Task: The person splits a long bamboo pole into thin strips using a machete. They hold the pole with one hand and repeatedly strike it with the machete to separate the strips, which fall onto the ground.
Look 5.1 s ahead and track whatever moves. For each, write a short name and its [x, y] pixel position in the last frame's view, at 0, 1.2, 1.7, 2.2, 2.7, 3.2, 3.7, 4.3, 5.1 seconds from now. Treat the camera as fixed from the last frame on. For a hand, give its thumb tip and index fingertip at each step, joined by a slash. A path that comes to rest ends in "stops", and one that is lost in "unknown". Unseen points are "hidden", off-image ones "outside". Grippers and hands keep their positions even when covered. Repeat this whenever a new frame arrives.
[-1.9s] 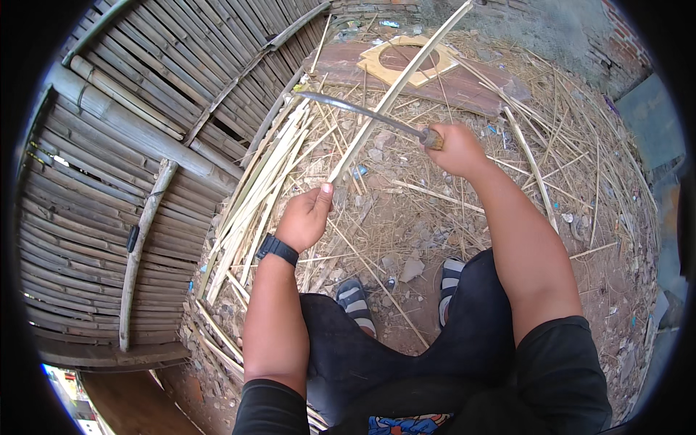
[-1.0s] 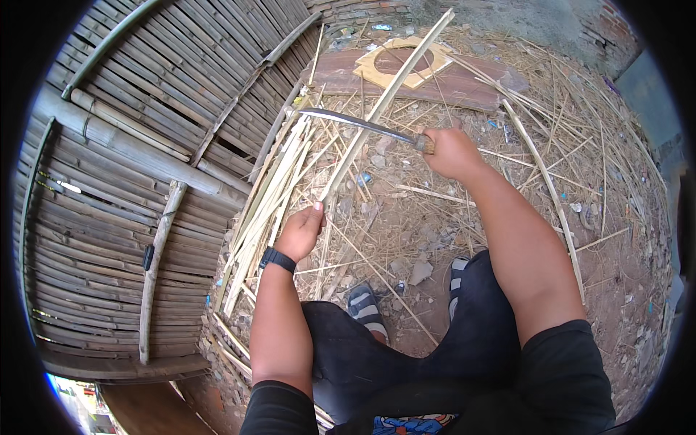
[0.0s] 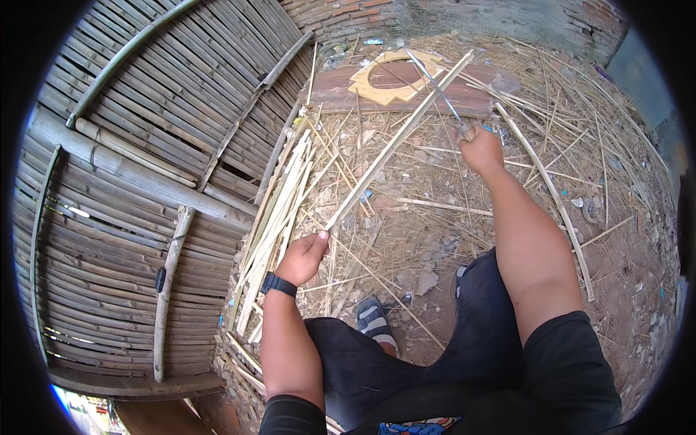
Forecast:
machete with wooden handle: [442, 94] [317, 178] [323, 156] [326, 148] [334, 128] [334, 143] [344, 119] [323, 164] [301, 260]
long flat bamboo strip: [399, 138] [316, 174] [321, 182] [310, 184] [304, 180] [299, 195] [298, 197] [299, 194] [308, 191]
left hand: [323, 232]/[323, 252] [282, 355]/[296, 367] [288, 358]/[302, 370] [285, 357]/[293, 365] [284, 365]/[300, 371] [281, 366]/[300, 375] [278, 372]/[298, 381] [276, 365]/[272, 372] [281, 373]/[299, 382]
right hand: [461, 142]/[466, 133] [393, 182]/[391, 171] [398, 173]/[400, 165] [402, 166]/[406, 157] [407, 157]/[409, 146] [404, 166]/[407, 157] [408, 157]/[408, 144] [400, 172]/[402, 168] [369, 204]/[372, 200]

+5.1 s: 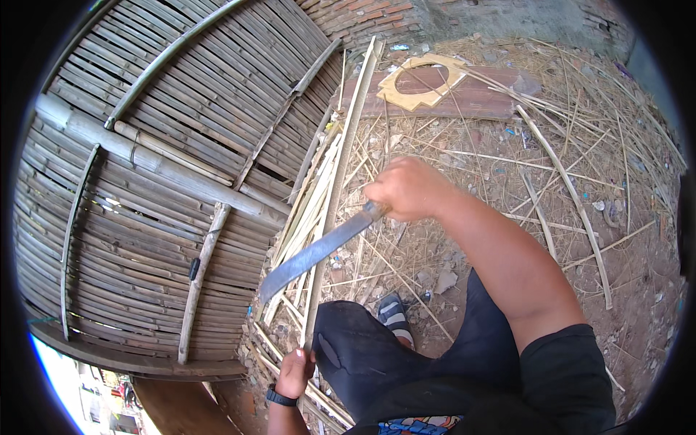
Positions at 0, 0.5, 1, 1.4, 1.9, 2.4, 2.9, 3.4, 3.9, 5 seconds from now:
machete with wooden handle: [324, 247] [323, 249] [334, 209] [380, 124] [359, 143] [379, 117] [367, 124] [348, 159] [337, 181] [377, 114]
long flat bamboo strip: [335, 187] [335, 197] [347, 206] [338, 215] [324, 214] [337, 215] [322, 207] [327, 200] [327, 206] [332, 214]
left hand: [297, 350]/[314, 361] [295, 353]/[313, 369] [300, 356]/[317, 371] [293, 363]/[310, 378] [295, 363]/[317, 384] [300, 364]/[319, 389] [296, 363]/[313, 376] [300, 360]/[316, 373] [297, 365]/[306, 378] [294, 368]/[298, 381]
right hand: [387, 200]/[390, 195] [383, 210]/[384, 204] [400, 195]/[400, 189] [427, 159]/[429, 152] [418, 171]/[417, 161] [423, 159]/[423, 151] [422, 159]/[424, 154] [408, 178]/[411, 171] [406, 184]/[408, 177] [425, 160]/[427, 155]

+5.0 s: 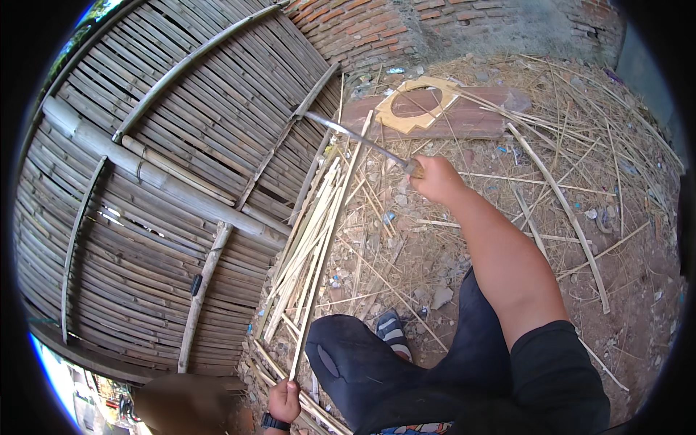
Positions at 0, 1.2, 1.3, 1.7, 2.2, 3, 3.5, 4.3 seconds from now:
machete with wooden handle: [365, 142] [343, 172] [323, 228] [356, 155] [378, 139] [323, 248] [349, 197] [398, 126]
long flat bamboo strip: [326, 237] [313, 232] [315, 229] [305, 232] [337, 237] [315, 222] [342, 241] [339, 218]
left hand: [292, 382]/[296, 396] [291, 380]/[303, 395] [292, 376]/[305, 392] [284, 381]/[298, 395] [295, 381]/[301, 397] [290, 376]/[305, 392] [291, 375]/[304, 391] [282, 356]/[285, 373]
right hand: [410, 184]/[412, 179] [403, 194]/[404, 187] [385, 218]/[385, 211] [409, 186]/[410, 180] [415, 184]/[417, 176] [387, 202]/[386, 197] [411, 194]/[410, 189] [434, 168]/[439, 158]

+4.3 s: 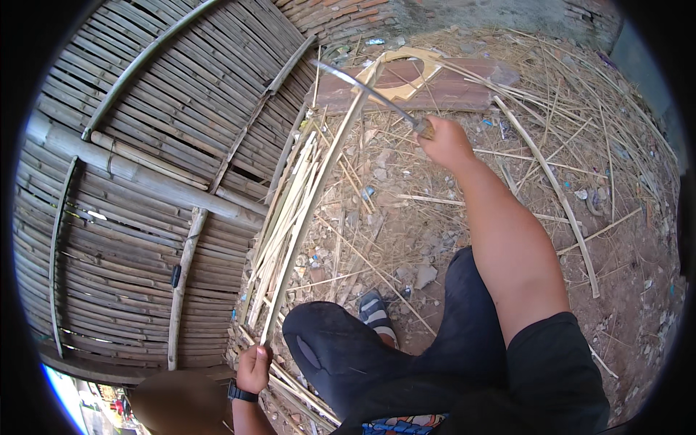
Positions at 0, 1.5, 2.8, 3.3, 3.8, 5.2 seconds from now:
machete with wooden handle: [376, 95] [416, 82] [356, 166] [299, 189] [294, 237] [295, 240]
long flat bamboo strip: [313, 196] [356, 179] [235, 259] [241, 273] [240, 253] [248, 248]
left hand: [261, 348]/[267, 364] [261, 193]/[268, 183] [143, 339]/[155, 291] [127, 319]/[151, 295] [116, 278]/[146, 260] [115, 254]/[136, 251]
right hand: [417, 140]/[422, 129] [395, 119]/[395, 126] [373, 198]/[392, 190] [312, 220]/[330, 219] [330, 276]/[337, 264] [330, 278]/[332, 266]

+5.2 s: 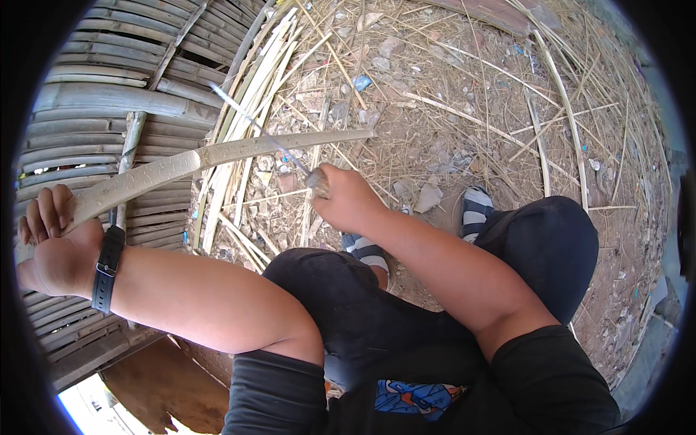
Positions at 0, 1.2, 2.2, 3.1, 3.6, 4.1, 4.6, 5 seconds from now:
machete with wooden handle: [272, 139] [293, 139] [375, 155] [269, 143] [222, 165] [219, 166] [280, 140] [355, 154]
right hand: [324, 198]/[325, 180] [328, 199]/[332, 184] [374, 195]/[379, 189] [328, 194]/[330, 175] [300, 207]/[299, 186] [293, 217]/[292, 196] [312, 203]/[315, 184] [367, 200]/[373, 188]

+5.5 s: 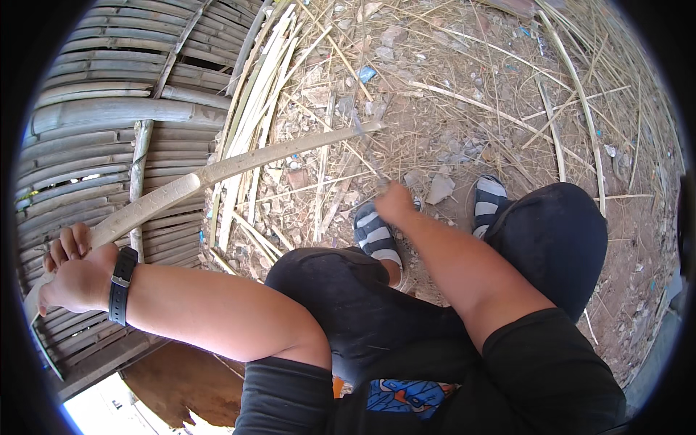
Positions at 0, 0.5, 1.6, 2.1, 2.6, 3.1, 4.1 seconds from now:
machete with wooden handle: [368, 157] [282, 165] [285, 193] [376, 142] [340, 155] [380, 111] [256, 152]
long flat bamboo strip: [198, 181] [198, 179] [203, 174] [182, 182] [190, 174] [184, 180] [191, 193]
right hand: [373, 199]/[379, 186] [337, 206]/[338, 188] [326, 226]/[326, 214] [413, 165]/[416, 162] [388, 174]/[394, 157] [422, 142]/[422, 135] [309, 197]/[314, 175]

